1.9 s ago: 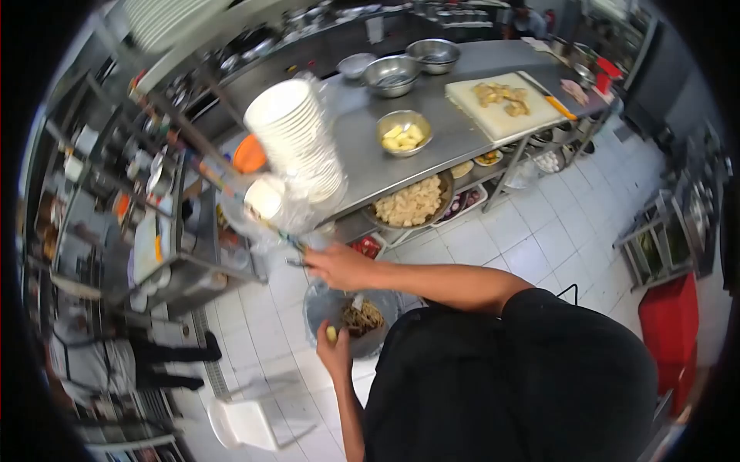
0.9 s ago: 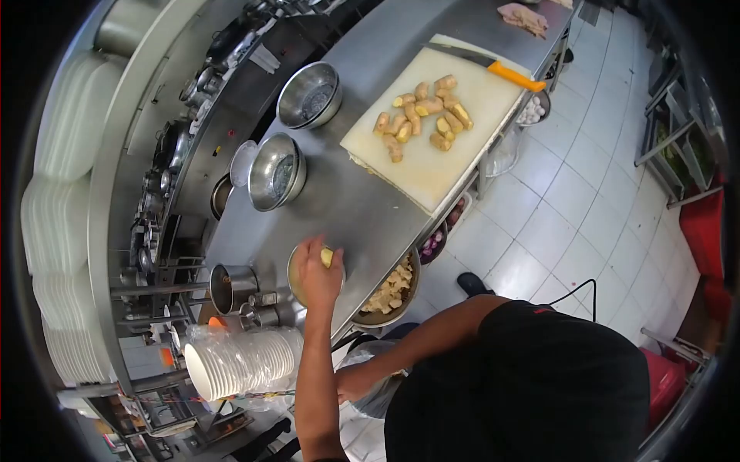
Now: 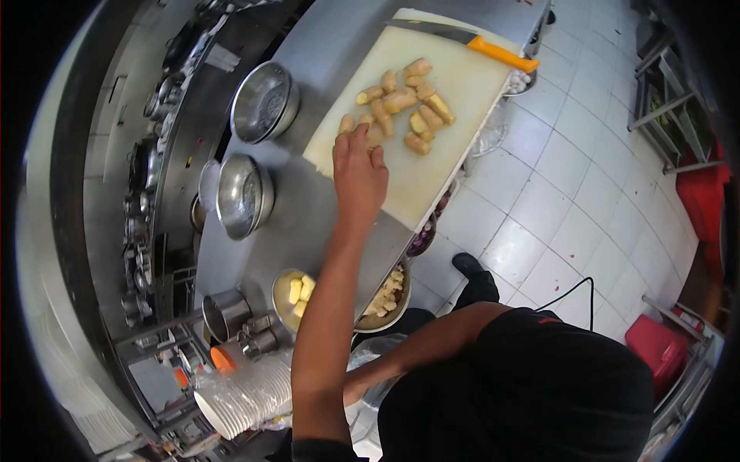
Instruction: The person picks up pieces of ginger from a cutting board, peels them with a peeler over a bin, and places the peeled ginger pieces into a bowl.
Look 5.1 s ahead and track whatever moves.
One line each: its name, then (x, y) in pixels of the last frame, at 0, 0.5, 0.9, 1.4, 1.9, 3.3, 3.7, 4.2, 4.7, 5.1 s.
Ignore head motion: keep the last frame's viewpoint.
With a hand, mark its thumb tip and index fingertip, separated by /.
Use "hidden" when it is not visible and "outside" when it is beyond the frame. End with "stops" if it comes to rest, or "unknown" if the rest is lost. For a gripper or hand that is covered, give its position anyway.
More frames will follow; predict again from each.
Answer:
stubby ginger piece: (375, 136) (311, 403) (362, 430) (361, 434) (365, 429) (373, 432) (371, 429) (373, 434) (370, 432) (369, 429)
black-handled peeler on a colorful chain: hidden hidden (344, 461) outside (337, 459) (321, 444) (331, 460) (329, 432) (328, 453) (332, 456)
left hand: (376, 149)/(365, 123) (291, 460)/(277, 432) outside/(341, 459) outside (349, 461)/(345, 454) (355, 460)/(351, 452) (355, 457)/(353, 453) outside/(351, 459) (351, 461)/(349, 454) (349, 458)/(349, 454)
right hand: (327, 409)/(318, 407) (327, 400)/(327, 393) (322, 460)/(323, 456) outside/(321, 461) (321, 457)/(326, 460) (320, 448)/(322, 445) (318, 461)/(324, 460) (319, 433)/(322, 432) (314, 452)/(318, 453) (316, 455)/(322, 456)

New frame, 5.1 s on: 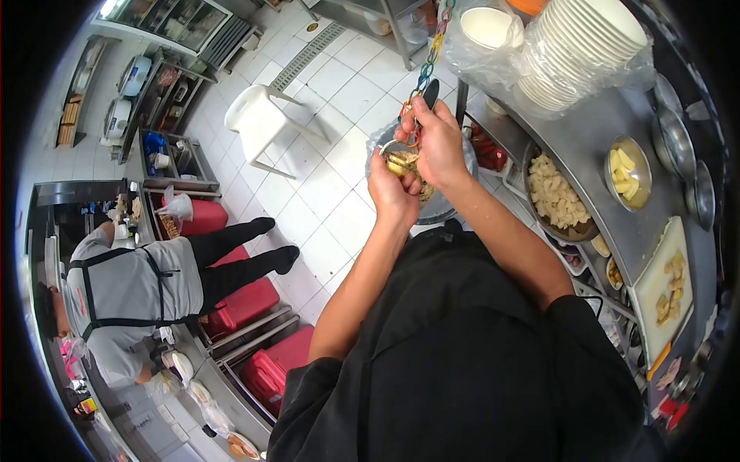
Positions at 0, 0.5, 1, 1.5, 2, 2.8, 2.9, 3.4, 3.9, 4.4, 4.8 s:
stubby ginger piece: (399, 165) (383, 186) (386, 164) (393, 167) (397, 169) (388, 170) (388, 170) (397, 162) (396, 162) (411, 171) (409, 180)
black-handled peeler on a colorful chain: (415, 126) (441, 125) (418, 115) (406, 137) (411, 139) (408, 123) (408, 131) (420, 129) (427, 129) (429, 138) (422, 139)
left hand: (382, 147)/(397, 150) (364, 158)/(380, 166) (365, 154)/(376, 149) (366, 153)/(387, 142) (374, 152)/(382, 144) (372, 158)/(386, 152) (372, 156)/(386, 149) (378, 155)/(391, 136) (388, 163)/(390, 150) (398, 164)/(405, 159) (397, 173)/(402, 166)
right hand: (417, 95)/(412, 106) (441, 104)/(436, 112) (421, 77)/(414, 87) (410, 102)/(400, 113) (413, 106)/(410, 118) (410, 94)/(407, 106) (410, 99)/(405, 111) (425, 96)/(420, 109) (433, 99)/(425, 109) (434, 102)/(428, 116) (421, 106)/(417, 116)

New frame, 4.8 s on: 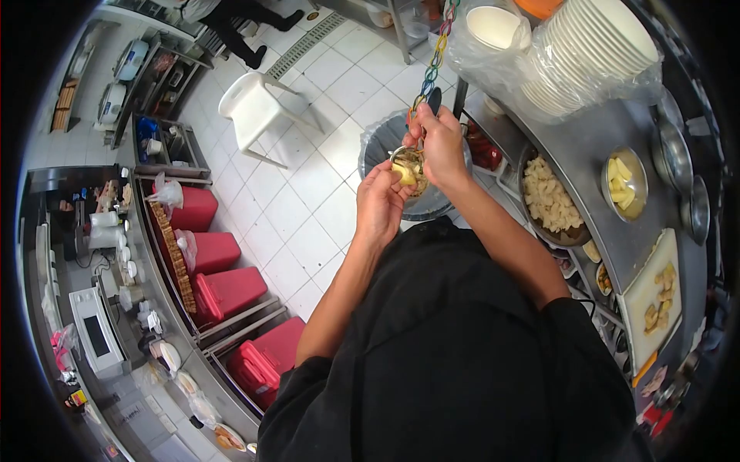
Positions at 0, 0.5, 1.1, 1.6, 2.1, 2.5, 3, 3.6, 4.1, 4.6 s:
stubby ginger piece: (405, 174) (402, 185) (388, 167) (402, 169) (402, 172) (404, 175) (399, 171) (381, 164) (372, 180) (389, 187)
black-handled peeler on a colorful chain: (421, 133) (428, 115) (416, 113) (424, 122) (422, 127) (427, 116) (420, 126) (426, 119) (429, 123) (435, 122)
left hand: (394, 166)/(399, 159) (396, 183)/(404, 165) (391, 170)/(388, 154) (414, 175)/(399, 153) (416, 177)/(399, 157) (415, 182)/(401, 161) (405, 176)/(392, 157) (380, 168)/(378, 147) (367, 172)/(370, 155) (389, 169)/(396, 165)
right hand: (422, 100)/(417, 110) (428, 89)/(424, 98) (416, 84)/(411, 95) (428, 88)/(421, 97) (421, 99)/(417, 110) (425, 90)/(426, 99) (418, 100)/(413, 108) (433, 89)/(426, 102) (436, 92)/(430, 102) (440, 93)/(434, 102)

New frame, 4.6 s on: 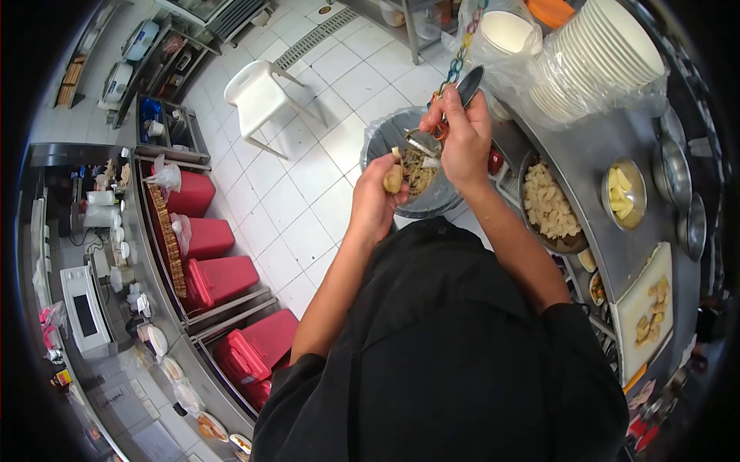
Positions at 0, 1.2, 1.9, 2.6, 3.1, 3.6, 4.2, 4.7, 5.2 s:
stubby ginger piece: (393, 178) (416, 172) (422, 180) (420, 175) (413, 177) (396, 173) (407, 166) (409, 174) (387, 158)
black-handled peeler on a colorful chain: (445, 114) (443, 142) (440, 145) (452, 138) (444, 135) (455, 111) (435, 120) (428, 135) (429, 101)
left hand: (394, 160)/(402, 157) (411, 174)/(408, 155) (413, 182)/(420, 162) (421, 178)/(423, 156) (417, 182)/(421, 155) (390, 184)/(400, 155) (411, 174)/(405, 144) (413, 182)/(410, 147) (387, 172)/(388, 142)
right hand: (452, 86)/(446, 95) (459, 106)/(444, 117) (447, 106)/(434, 118) (464, 105)/(448, 114) (451, 101)/(444, 112) (459, 87)/(454, 96) (446, 88)/(431, 99) (432, 96)/(427, 109) (440, 62)/(431, 76)

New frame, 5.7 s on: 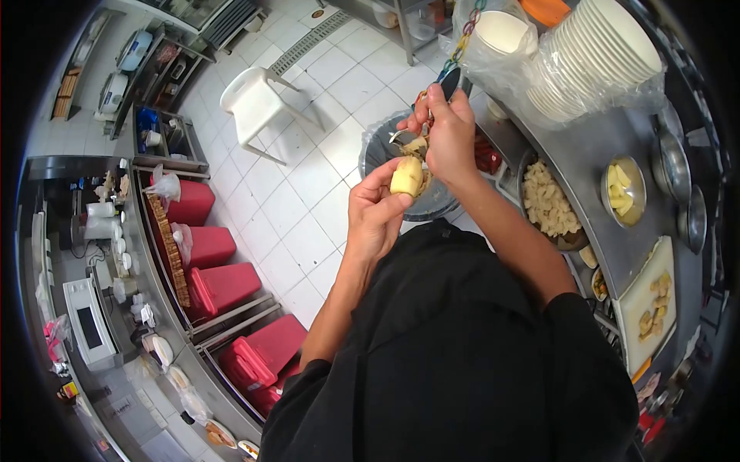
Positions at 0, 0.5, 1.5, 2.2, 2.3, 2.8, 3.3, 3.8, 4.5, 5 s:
stubby ginger piece: (406, 178) (388, 164) (407, 166) (405, 160) (408, 165) (411, 172) (404, 172) (410, 175) (413, 177) (402, 175)
black-handled peeler on a colorful chain: (430, 113) (422, 96) (444, 103) (456, 110) (448, 116) (447, 123) (451, 117) (443, 134) (440, 138) (444, 122)
left hand: (403, 191)/(406, 157) (387, 178)/(387, 147) (411, 179)/(406, 144) (408, 176)/(403, 145) (411, 176)/(407, 144) (416, 184)/(410, 145) (409, 192)/(404, 150) (419, 186)/(405, 149) (417, 185)/(417, 160) (414, 185)/(396, 152)
right hand: (435, 81)/(429, 93) (430, 57)/(421, 66) (449, 72)/(442, 81) (469, 70)/(459, 81) (458, 80)/(449, 92) (451, 89)/(443, 101) (460, 80)/(448, 92) (454, 99)/(439, 108) (446, 105)/(437, 116) (450, 86)/(442, 97)

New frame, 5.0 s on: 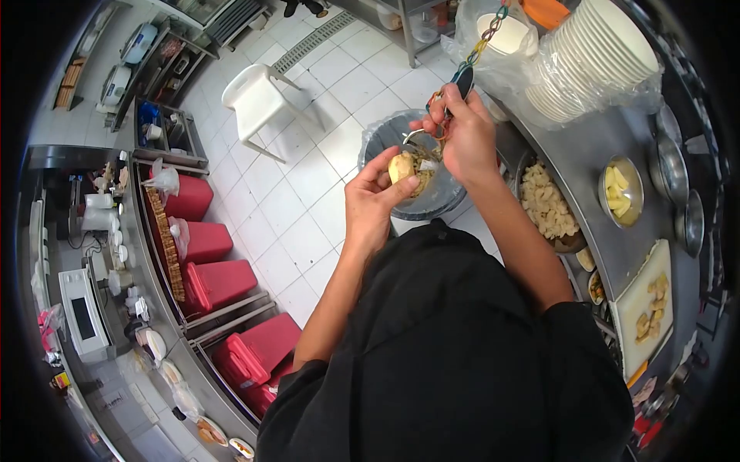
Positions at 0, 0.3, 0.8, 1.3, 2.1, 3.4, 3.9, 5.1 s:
stubby ginger piece: (402, 169) (412, 166) (415, 165) (419, 173) (418, 173) (392, 163) (405, 164) (385, 150)
black-handled peeler on a colorful chain: (445, 117) (446, 128) (450, 129) (442, 140) (436, 138) (424, 114) (430, 126) (426, 106)
left hand: (414, 178)/(397, 146) (425, 175)/(410, 136) (416, 174)/(408, 143) (419, 183)/(415, 147) (419, 182)/(419, 149) (389, 164)/(390, 146) (403, 166)/(404, 148) (408, 138)/(404, 133)
right hand: (451, 82)/(444, 93) (457, 93)/(444, 104) (463, 92)/(449, 104) (448, 103)/(441, 115) (437, 104)/(432, 115) (421, 80)/(418, 91) (431, 95)/(425, 103) (421, 85)/(420, 91)

